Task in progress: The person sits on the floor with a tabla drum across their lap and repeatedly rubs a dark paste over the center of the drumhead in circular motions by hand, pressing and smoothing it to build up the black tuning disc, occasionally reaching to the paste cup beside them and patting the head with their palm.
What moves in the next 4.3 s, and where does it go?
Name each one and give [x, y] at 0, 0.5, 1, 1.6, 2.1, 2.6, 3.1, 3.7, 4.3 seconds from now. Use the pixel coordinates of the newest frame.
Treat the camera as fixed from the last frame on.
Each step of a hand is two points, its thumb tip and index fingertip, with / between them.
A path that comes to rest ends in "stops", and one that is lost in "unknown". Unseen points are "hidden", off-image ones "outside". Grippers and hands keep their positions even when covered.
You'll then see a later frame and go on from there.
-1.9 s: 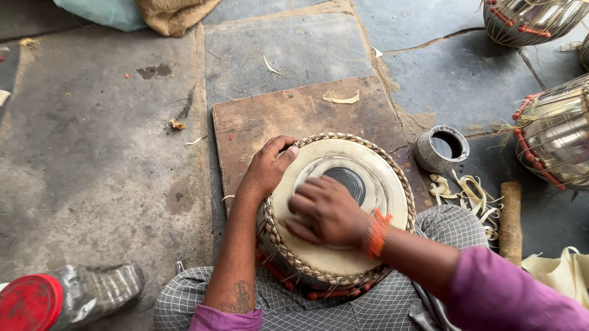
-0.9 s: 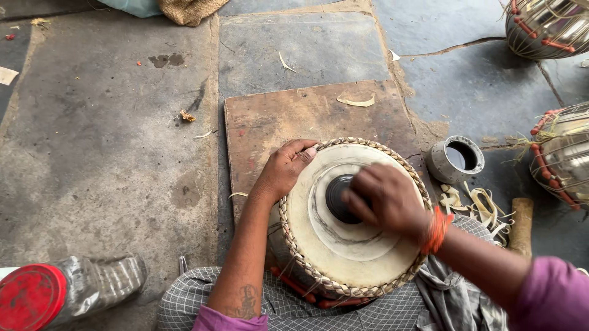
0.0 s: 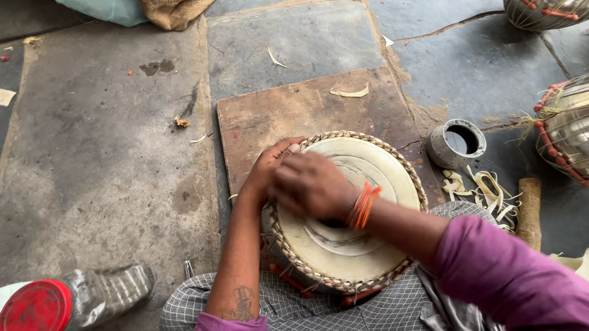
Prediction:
left hand: [298, 149]/[311, 140] [292, 148]/[288, 147] [303, 151]/[304, 137] [296, 153]/[290, 141] [309, 148]/[304, 136] [297, 147]/[297, 141] [291, 149]/[277, 136] [306, 155]/[307, 139] [294, 156]/[278, 137]
right hand: [276, 195]/[285, 183] [274, 211]/[278, 193] [282, 247]/[294, 237] [286, 222]/[294, 212] [296, 249]/[312, 239] [322, 245]/[344, 237] [332, 203]/[343, 197] [340, 225]/[357, 219] [325, 215]/[340, 209]

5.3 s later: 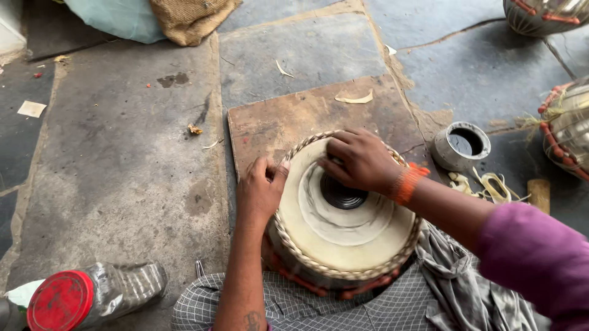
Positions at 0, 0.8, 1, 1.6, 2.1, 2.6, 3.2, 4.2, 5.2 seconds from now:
left hand: [288, 165]/[273, 169] [306, 147]/[312, 147] [297, 149]/[300, 147] [312, 148]/[318, 139] [304, 152]/[303, 145] [314, 161]/[305, 139] [312, 166]/[299, 149] [311, 165]/[291, 154] [297, 160]/[277, 160]
right hand: [317, 164]/[333, 156] [329, 232]/[350, 217] [286, 209]/[291, 196] [296, 211]/[304, 202] [290, 227]/[300, 216] [314, 259]/[332, 248] [308, 243]/[321, 235] [306, 222]/[320, 212] [323, 174]/[339, 168]

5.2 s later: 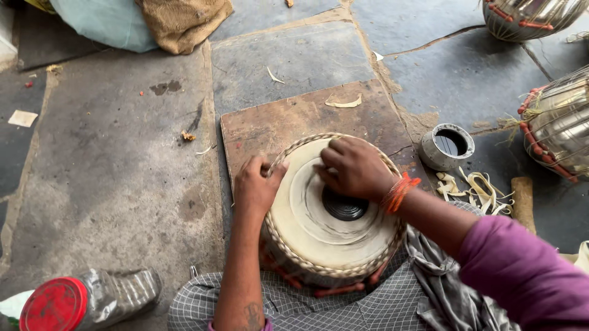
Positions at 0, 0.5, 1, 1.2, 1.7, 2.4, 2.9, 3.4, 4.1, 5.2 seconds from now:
tabla drum with cream head and black center: [333, 211] [335, 219] [336, 218] [339, 219] [343, 219] [339, 219] [341, 218] [343, 214] [339, 213] [337, 213]
left hand: [289, 164]/[270, 165] [299, 163]/[293, 148] [289, 171]/[272, 171] [300, 161]/[292, 144] [300, 159]/[297, 148] [302, 150]/[312, 137] [293, 153]/[290, 154] [308, 151]/[311, 137] [289, 154]/[278, 161] [287, 157]/[284, 152]
right hand: [314, 176]/[330, 170] [311, 175]/[325, 165] [315, 175]/[328, 167] [316, 225]/[331, 218] [313, 218]/[329, 209] [273, 211]/[279, 201] [273, 228]/[286, 218] [292, 243]/[307, 235] [269, 219]/[280, 208] [282, 242]/[294, 232]

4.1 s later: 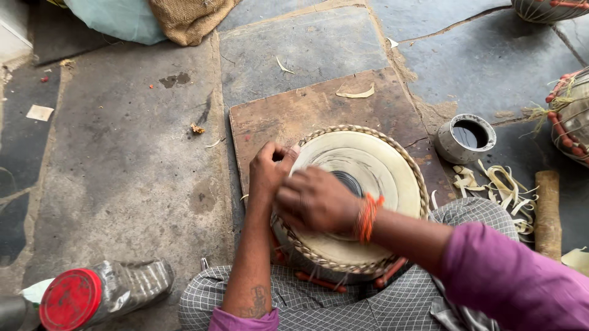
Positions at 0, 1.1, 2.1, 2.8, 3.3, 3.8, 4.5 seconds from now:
left hand: [299, 146]/[288, 154] [297, 149]/[294, 145] [303, 151]/[300, 147] [311, 147]/[311, 138] [310, 150]/[305, 145] [296, 152]/[279, 149] [309, 148]/[311, 142]
right hand: [278, 214]/[289, 203] [292, 237]/[303, 227] [345, 229]/[366, 216] [315, 243]/[335, 232] [343, 235]/[361, 221] [341, 190]/[354, 182] [336, 226]/[353, 214]

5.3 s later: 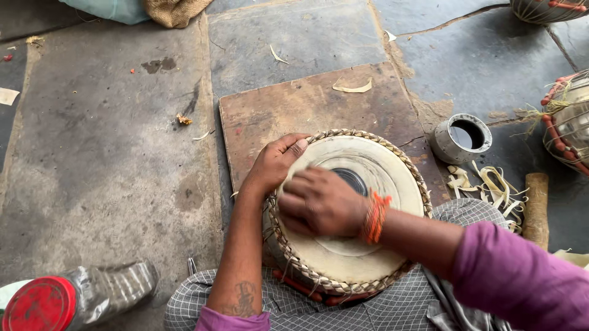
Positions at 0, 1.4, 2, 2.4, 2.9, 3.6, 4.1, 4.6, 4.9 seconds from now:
tabla drum with cream head and black center: [349, 215] [354, 211] [346, 211] [349, 212] [343, 205] [341, 206] [344, 213] [348, 211] [337, 207]
left hand: [310, 139]/[316, 132] [309, 148]/[304, 138] [311, 151]/[306, 129] [309, 150]/[297, 137] [308, 153]/[301, 129] [291, 144]/[284, 138] [307, 144]/[308, 130] [302, 146]/[300, 135] [275, 160]/[256, 156]
right hand: [284, 219]/[293, 207] [319, 242]/[336, 230] [307, 234]/[320, 224] [304, 264]/[322, 250] [305, 256]/[319, 246] [290, 215]/[297, 203] [295, 247]/[309, 239] [324, 248]/[348, 239] [319, 164]/[338, 158]

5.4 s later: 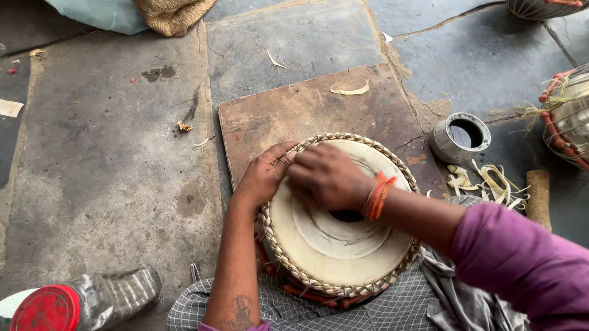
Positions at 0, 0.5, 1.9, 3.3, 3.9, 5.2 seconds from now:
tabla drum with cream head and black center: [339, 219] [340, 214] [349, 209] [341, 210] [341, 206] [337, 211]
left hand: [295, 155]/[298, 141] [285, 154]/[278, 146] [296, 168]/[266, 154] [302, 144]/[306, 129] [288, 145]/[279, 146] [285, 154]/[274, 142]
right hand: [294, 192]/[301, 180] [290, 197]/[293, 186] [326, 192]/[334, 179] [292, 255]/[307, 244] [287, 234]/[300, 223] [286, 194]/[286, 176]

